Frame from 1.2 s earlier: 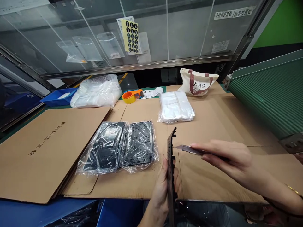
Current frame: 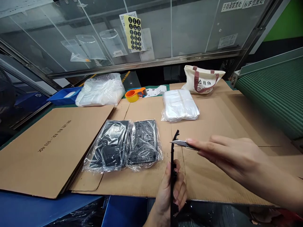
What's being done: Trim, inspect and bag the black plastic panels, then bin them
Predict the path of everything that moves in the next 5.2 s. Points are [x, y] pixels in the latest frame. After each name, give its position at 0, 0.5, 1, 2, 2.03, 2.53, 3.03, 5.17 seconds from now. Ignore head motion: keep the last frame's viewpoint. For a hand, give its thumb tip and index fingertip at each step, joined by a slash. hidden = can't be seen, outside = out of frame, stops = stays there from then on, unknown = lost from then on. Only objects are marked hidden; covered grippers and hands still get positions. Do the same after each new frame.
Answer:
black perforated plastic panel: [172, 177] [172, 176] [180, 158] [197, 130] [197, 130] [198, 128] [197, 126] [198, 130]
silver utility knife: [190, 146] [188, 153] [195, 153] [205, 154] stops
left hand: [170, 162]/[176, 173] [169, 162]/[176, 173] [164, 154]/[163, 149] [184, 140]/[169, 124] [183, 140]/[169, 124] [187, 141]/[168, 124] [182, 136]/[172, 125] [176, 138]/[167, 124]
right hand: [207, 152]/[187, 140] [206, 160]/[184, 152] [203, 149]/[196, 145] [219, 122]/[214, 122] [219, 122]/[214, 122] [220, 122]/[215, 122] [222, 123]/[215, 123] [213, 132]/[210, 130]

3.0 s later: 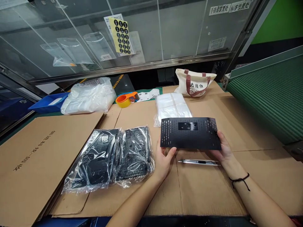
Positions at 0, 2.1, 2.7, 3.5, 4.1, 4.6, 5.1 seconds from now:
black perforated plastic panel: [190, 133] [191, 138] [214, 114] [205, 120] [199, 124] [198, 125] [207, 156]
clear plastic bag: hidden hidden [175, 108] [175, 108] [173, 108] [176, 109] [172, 126]
left hand: [174, 146]/[165, 133] [167, 149]/[159, 133] [179, 121]/[184, 122] [171, 115]/[169, 116] [174, 115]/[171, 116] [169, 101]/[171, 104] [172, 119]/[172, 123]
right hand: [215, 130]/[208, 129] [206, 139]/[204, 137] [221, 131]/[220, 133] [214, 135]/[210, 135] [209, 138]/[206, 137] [208, 140]/[208, 144] [235, 160]/[228, 158]

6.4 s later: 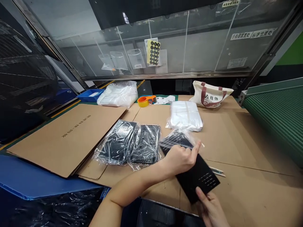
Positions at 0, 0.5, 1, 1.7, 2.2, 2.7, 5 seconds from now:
black perforated plastic panel: [190, 166] [172, 164] [197, 150] [154, 147] [163, 136] [162, 150] [155, 143]
clear plastic bag: [180, 142] [160, 152] [196, 147] [144, 150] [154, 141] [152, 155] [139, 145]
stack of bagged black panels: [146, 144] [146, 144] [146, 144] [146, 144] [146, 144] [146, 144] [153, 149]
left hand: [192, 152]/[198, 141] [198, 172]/[209, 158] [196, 192]/[202, 173] [154, 158]/[156, 149] [182, 170]/[176, 150] [148, 153]/[148, 141] [142, 176]/[135, 137]
right hand: [203, 183]/[200, 179] [191, 182]/[192, 180] [201, 176]/[194, 166] [187, 200]/[175, 187] unknown

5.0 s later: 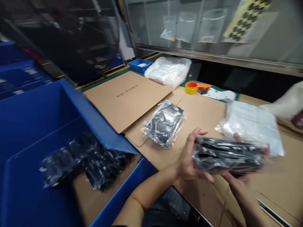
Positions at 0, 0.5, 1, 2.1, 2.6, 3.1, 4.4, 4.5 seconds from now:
black perforated plastic panel: [229, 149] [221, 160] [216, 142] hidden hidden hidden hidden hidden
clear plastic bag: [229, 149] [221, 160] [216, 142] hidden hidden hidden hidden hidden
stack of bagged black panels: [229, 158] [220, 166] [215, 146] [206, 139] stops
left hand: [213, 184]/[198, 128] [207, 173]/[199, 145] [200, 155]/[192, 136] unknown

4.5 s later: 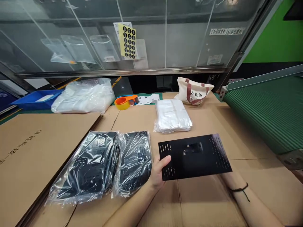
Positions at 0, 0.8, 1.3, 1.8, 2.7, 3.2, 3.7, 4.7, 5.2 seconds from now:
black perforated plastic panel: [195, 156] [200, 149] [200, 148] [198, 149] [199, 145] [196, 145] [192, 144] [197, 143] [194, 143]
left hand: [171, 155]/[174, 151] [181, 169]/[163, 141] [183, 168]/[165, 141] [175, 156]/[167, 143] [165, 159]/[164, 141] [168, 154]/[162, 141] [164, 152]/[161, 142] [169, 162]/[159, 142] [171, 158]/[163, 140]
right hand: [213, 140]/[203, 142] [222, 138]/[215, 139] [225, 137]/[215, 138] [222, 139]/[216, 138] [224, 137]/[213, 137] [225, 141]/[206, 143] [201, 149]/[199, 138] [207, 143]/[216, 128] [201, 144]/[201, 137]

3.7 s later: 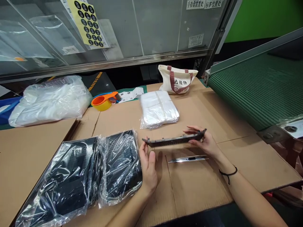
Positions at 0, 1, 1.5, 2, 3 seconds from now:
black perforated plastic panel: [175, 139] [178, 139] [179, 137] [207, 108] [193, 121]
left hand: [150, 151]/[147, 140] [155, 161]/[143, 142] [158, 155]/[147, 139] [164, 145]/[170, 139] [162, 117]/[159, 116]
right hand: [188, 140]/[186, 128] [193, 133]/[200, 116] [189, 134]/[189, 127] [210, 126]/[210, 126] [201, 136]/[197, 134]

